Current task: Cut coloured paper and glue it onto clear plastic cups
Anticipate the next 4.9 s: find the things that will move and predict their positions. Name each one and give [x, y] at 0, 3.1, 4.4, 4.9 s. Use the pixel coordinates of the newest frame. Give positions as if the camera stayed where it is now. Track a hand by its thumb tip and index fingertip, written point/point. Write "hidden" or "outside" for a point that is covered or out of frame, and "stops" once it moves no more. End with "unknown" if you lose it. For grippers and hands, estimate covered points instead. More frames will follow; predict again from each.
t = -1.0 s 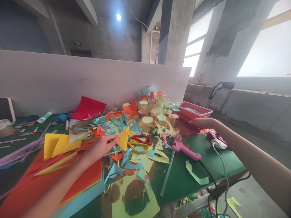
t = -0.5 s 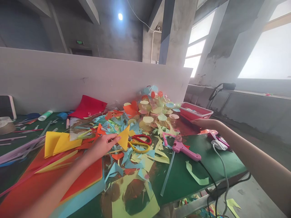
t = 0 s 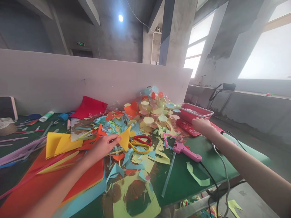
folded yellow paper piece: [125, 139] [123, 137] [120, 131] [121, 130]
left hand: [122, 138]/[121, 142] [120, 138]/[120, 141] [117, 133]/[117, 134] [118, 133]/[118, 136]
right hand: [188, 126]/[189, 123] [182, 118]/[185, 114] [123, 132]/[125, 138] [123, 130]/[129, 136]

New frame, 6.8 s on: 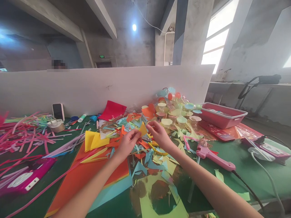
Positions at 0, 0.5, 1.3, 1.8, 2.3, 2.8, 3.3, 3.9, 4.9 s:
right hand: [146, 125]/[148, 130] [143, 131]/[147, 136] [143, 131]/[148, 130] [144, 127]/[146, 133] [145, 127]/[147, 134] [141, 132]/[148, 136] [142, 132]/[146, 137] [144, 129]/[143, 137] [144, 129]/[144, 137]

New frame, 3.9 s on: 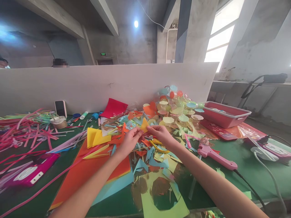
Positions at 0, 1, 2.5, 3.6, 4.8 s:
folded yellow paper piece: [144, 126] [144, 127] [124, 118] [130, 118] [131, 117]
red and yellow scissors: [156, 145] [156, 145] [151, 126] [147, 135] [145, 134]
left hand: [145, 130]/[142, 136] [144, 132]/[143, 135] [129, 123]/[127, 125] [133, 124]/[131, 126] [134, 125]/[133, 127]
right hand: [146, 126]/[144, 135] [146, 127]/[146, 135] [146, 135]/[153, 130] [141, 141]/[148, 141] [139, 141]/[149, 140]

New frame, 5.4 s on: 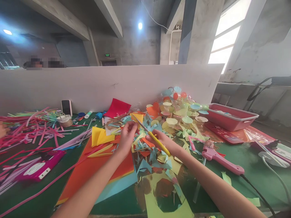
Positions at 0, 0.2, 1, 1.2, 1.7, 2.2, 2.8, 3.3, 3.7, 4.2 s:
folded yellow paper piece: [137, 119] [137, 119] [138, 123] [138, 124] [139, 124] [135, 123] [145, 133] [146, 129] stops
red and yellow scissors: [151, 134] [150, 134] [150, 136] [150, 136] [150, 136] [150, 135] [158, 135] [156, 137] [155, 139] [159, 143]
left hand: [138, 124]/[136, 126] [137, 123]/[137, 126] [137, 123]/[136, 129] [135, 122]/[134, 126] [136, 124]/[135, 127] [136, 124]/[134, 129] [147, 135]/[148, 129] [145, 135]/[148, 134] [146, 135]/[150, 133] [147, 132]/[147, 135]
right hand: [143, 138]/[153, 140] [143, 139]/[153, 140] [142, 140]/[153, 141] [142, 140]/[153, 141] [143, 140]/[153, 142] [144, 137]/[155, 140] [156, 137]/[163, 137] unknown

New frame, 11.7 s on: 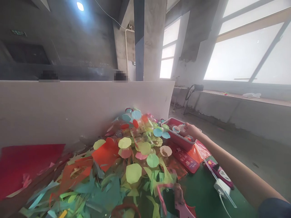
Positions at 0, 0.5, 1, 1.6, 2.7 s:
clear plastic cup: [182, 128] [184, 130] [182, 137] outside outside
right hand: [183, 130]/[184, 128] [184, 129]/[185, 126] [184, 140]/[181, 141] outside outside

